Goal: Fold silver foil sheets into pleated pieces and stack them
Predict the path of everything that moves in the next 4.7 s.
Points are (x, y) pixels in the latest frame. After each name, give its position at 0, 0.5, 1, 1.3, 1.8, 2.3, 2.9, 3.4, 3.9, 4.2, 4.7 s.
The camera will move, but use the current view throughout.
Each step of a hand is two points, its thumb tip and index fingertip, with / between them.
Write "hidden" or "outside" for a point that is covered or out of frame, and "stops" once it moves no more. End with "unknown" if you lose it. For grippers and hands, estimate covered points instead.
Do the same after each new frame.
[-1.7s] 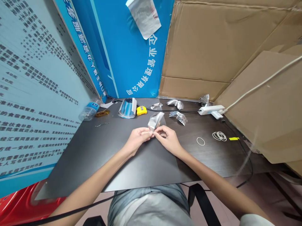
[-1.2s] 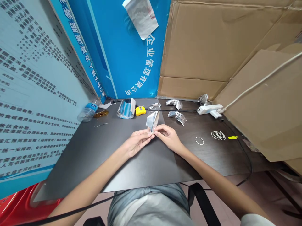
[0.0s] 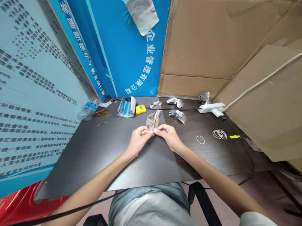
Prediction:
silver foil sheet: (153, 120) (148, 131) (154, 137) (154, 139) (154, 141) (153, 142) (153, 141) (154, 141) (151, 135) (145, 127) (151, 127)
left hand: (154, 133)/(152, 133) (146, 122)/(147, 123) (152, 129)/(150, 128) (152, 128)/(152, 129) (152, 128)/(151, 130) (151, 129)/(151, 130) (152, 130)/(151, 131) (152, 130)/(153, 131) (144, 125)/(144, 126) (136, 121)/(136, 121) (142, 126)/(142, 124)
right hand: (154, 131)/(156, 132) (151, 141)/(154, 140) (155, 123)/(153, 125) (153, 126)/(154, 128) (155, 129)/(152, 128) (156, 132)/(150, 133) (153, 130)/(153, 132) (154, 131)/(155, 132) (158, 126)/(154, 128) (157, 129)/(157, 131) (161, 125)/(161, 124)

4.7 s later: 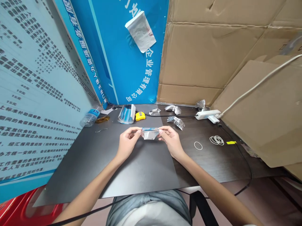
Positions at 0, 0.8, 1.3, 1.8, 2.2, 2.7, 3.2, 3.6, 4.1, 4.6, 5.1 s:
silver foil sheet: (150, 133) (151, 134) (149, 136) (151, 139) (151, 142) (151, 141) (152, 141) (149, 140) (152, 139) stops
left hand: (141, 131)/(141, 130) (143, 133)/(143, 130) (144, 134)/(143, 135) (145, 138)/(150, 135) (144, 142)/(150, 137) (144, 142)/(150, 138) (145, 143)/(151, 138) (144, 138)/(147, 134) (147, 142)/(151, 139) (147, 140)/(149, 139) (148, 141)/(148, 140)

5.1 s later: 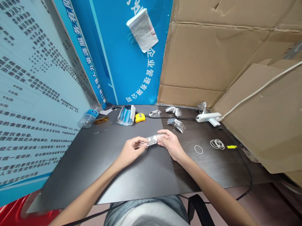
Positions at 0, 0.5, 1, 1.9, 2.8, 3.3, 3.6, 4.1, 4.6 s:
silver foil sheet: (152, 140) (153, 140) (151, 140) (186, 133) (164, 127) (163, 130) (165, 132) hidden hidden
stack of pleated foil pieces: (176, 124) (176, 124) (176, 124) (178, 122) (161, 128) (160, 133) (160, 135) stops
left hand: (148, 145)/(148, 143) (146, 142)/(149, 141) (145, 140)/(147, 136) (170, 125)/(178, 116) (163, 131)/(162, 130) (163, 135)/(163, 133) (161, 140)/(163, 137) (158, 138)/(165, 133) (159, 138)/(159, 134)
right hand: (157, 137)/(158, 133) (158, 136)/(159, 133) (158, 135)/(159, 132) (195, 134)/(195, 135) (170, 130)/(165, 129) (164, 133)/(163, 127) (161, 134)/(166, 126) (160, 134)/(163, 126) (162, 136)/(163, 126)

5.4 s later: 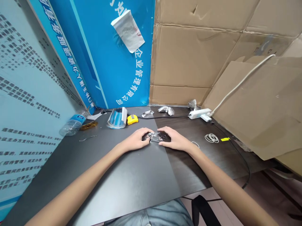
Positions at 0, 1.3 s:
left hand: (148, 140)/(154, 135) (154, 142)/(154, 137)
right hand: (159, 145)/(157, 131) (157, 141)/(156, 138)

